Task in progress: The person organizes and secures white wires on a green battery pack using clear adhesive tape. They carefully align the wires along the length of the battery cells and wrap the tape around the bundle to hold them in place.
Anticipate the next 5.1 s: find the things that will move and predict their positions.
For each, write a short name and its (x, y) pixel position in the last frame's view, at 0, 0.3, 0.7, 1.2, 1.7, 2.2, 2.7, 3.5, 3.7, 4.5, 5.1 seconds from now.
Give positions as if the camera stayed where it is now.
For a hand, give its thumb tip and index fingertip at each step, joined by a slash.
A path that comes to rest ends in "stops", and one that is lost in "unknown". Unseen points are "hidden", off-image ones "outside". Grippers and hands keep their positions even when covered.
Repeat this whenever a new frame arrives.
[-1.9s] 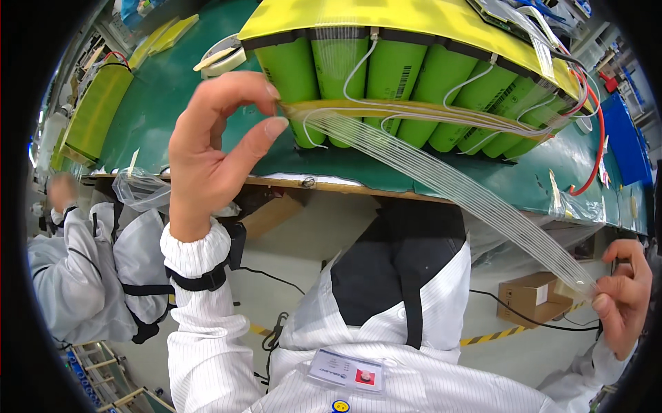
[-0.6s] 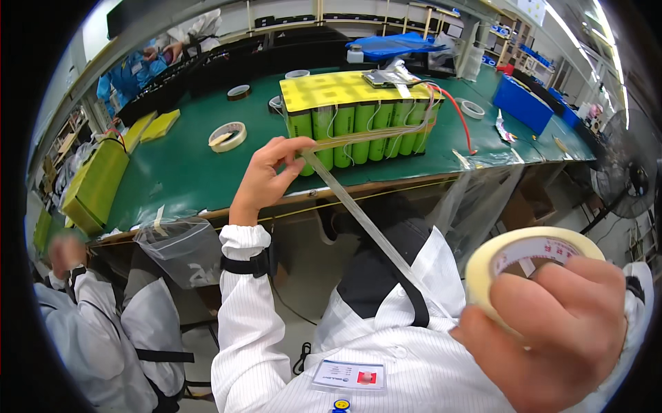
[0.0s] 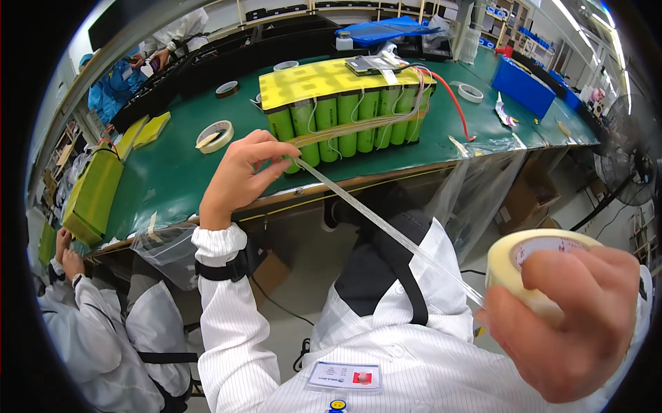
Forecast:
clear filament tape roll: (538, 266) (530, 181) (500, 150) (493, 149) (482, 142) (478, 132) (476, 131) (478, 132) (480, 131) (476, 130) (467, 138)
left hand: (286, 168)/(295, 154) (276, 157)/(254, 124) (290, 159)/(295, 136) (296, 158)/(296, 149) (294, 150)/(292, 146) (288, 149)/(285, 145) (283, 151)/(277, 145) (280, 149)/(225, 125) (281, 149)/(226, 121) (339, 175)/(311, 130) (400, 160)/(407, 142)
right hand: (504, 334)/(506, 301) (531, 200)/(536, 184) (511, 160)/(511, 144) (501, 156)/(502, 142) (476, 130)/(483, 128) (461, 122)/(470, 117) (459, 121)/(469, 116) (463, 116)/(468, 113) (463, 117)/(469, 115) (459, 118)/(463, 111) (454, 123)/(457, 119)

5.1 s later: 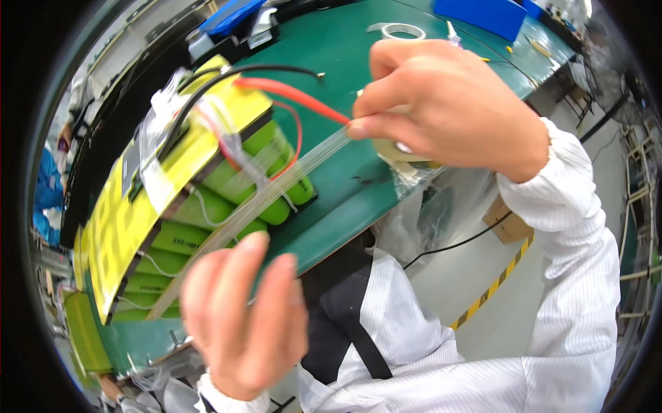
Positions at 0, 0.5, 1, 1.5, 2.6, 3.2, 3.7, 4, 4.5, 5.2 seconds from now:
clear filament tape roll: (403, 155) (401, 154) (400, 154) (398, 153) (386, 147) (396, 148) (407, 151) (400, 144) (386, 131) (363, 111)
thick red cable: (298, 96) (322, 89) outside (202, 46) (206, 52) (211, 51) (283, 36) stops
left hand: (272, 288)/(264, 268) (290, 85)/(282, 73) (249, 15)/(256, 16) (204, 12)/(217, 9) (192, 39)/(199, 20) (188, 49)/(192, 22) (144, 70)/(130, 49) (247, 198)/(184, 45) (238, 181)/(181, 46) (174, 257)/(73, 255)
right hand: (368, 133)/(374, 117) (365, 143)/(374, 134) (348, 121)/(356, 105) (420, 134)/(419, 119) (401, 124)/(401, 114) (370, 115)/(371, 108) (357, 108)/(358, 102) (342, 115)/(344, 111) (317, 111)/(319, 109) (317, 109)/(325, 105)

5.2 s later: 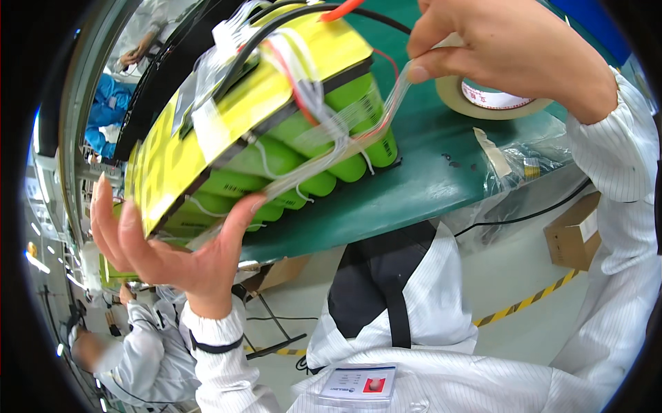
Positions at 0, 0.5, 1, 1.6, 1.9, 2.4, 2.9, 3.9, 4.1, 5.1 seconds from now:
clear filament tape roll: (491, 91) (513, 83) (511, 86) (510, 93) (500, 97) (497, 112) hidden hidden hidden (475, 90)
left hand: (239, 187)/(116, 191) (221, 217)/(142, 240) (243, 271)/(250, 250) (284, 183)/(320, 166) (293, 176)/(321, 161) (311, 168)/(326, 157) (326, 152)/(335, 159) (382, 102)/(392, 41) (371, 96)/(378, 35) (478, 226)/(476, 197)
right hand: (442, 71)/(449, 67) (457, 60)/(476, 40) (450, 60)/(454, 40) (444, 73)/(447, 56) (436, 73)/(438, 60) (445, 67)/(445, 55) (439, 76)/(441, 64) (473, 76)/(458, 67) (477, 83)/(466, 73) (494, 93)/(456, 49)

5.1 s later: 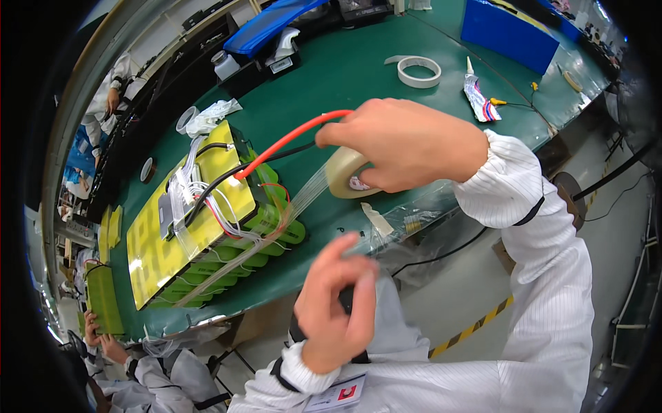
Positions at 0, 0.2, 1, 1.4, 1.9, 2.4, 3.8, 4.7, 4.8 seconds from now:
clear filament tape roll: (354, 173) (374, 165) (427, 123) (431, 132) (436, 146) (442, 163) (375, 157) (381, 158) (381, 158)
small knife with cream handle: hidden hidden (126, 278) (126, 278) (126, 278) (144, 252) (420, 298) (337, 209) (337, 209)
left hand: (355, 277)/(345, 259) (263, 324)/(233, 295) (420, 149)/(402, 113) (437, 154)/(425, 126) (437, 167)/(432, 147) (416, 173)/(417, 157) (336, 154)/(344, 131) (353, 151)/(347, 129) (353, 151)/(347, 129)
right hand: (370, 172)/(338, 143) (383, 168)/(357, 135) (234, 188)/(162, 129) (159, 279)/(153, 272) (173, 299)/(163, 277) (164, 270)/(159, 248) (368, 266)/(379, 256) (325, 200)/(335, 202) (325, 201)/(334, 203)

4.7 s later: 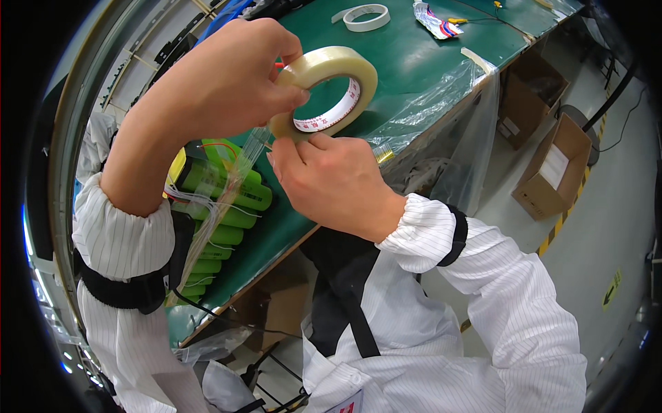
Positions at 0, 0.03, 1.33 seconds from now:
right hand: (286, 160)/(296, 159) (287, 162)/(294, 160) (307, 175)/(311, 172)

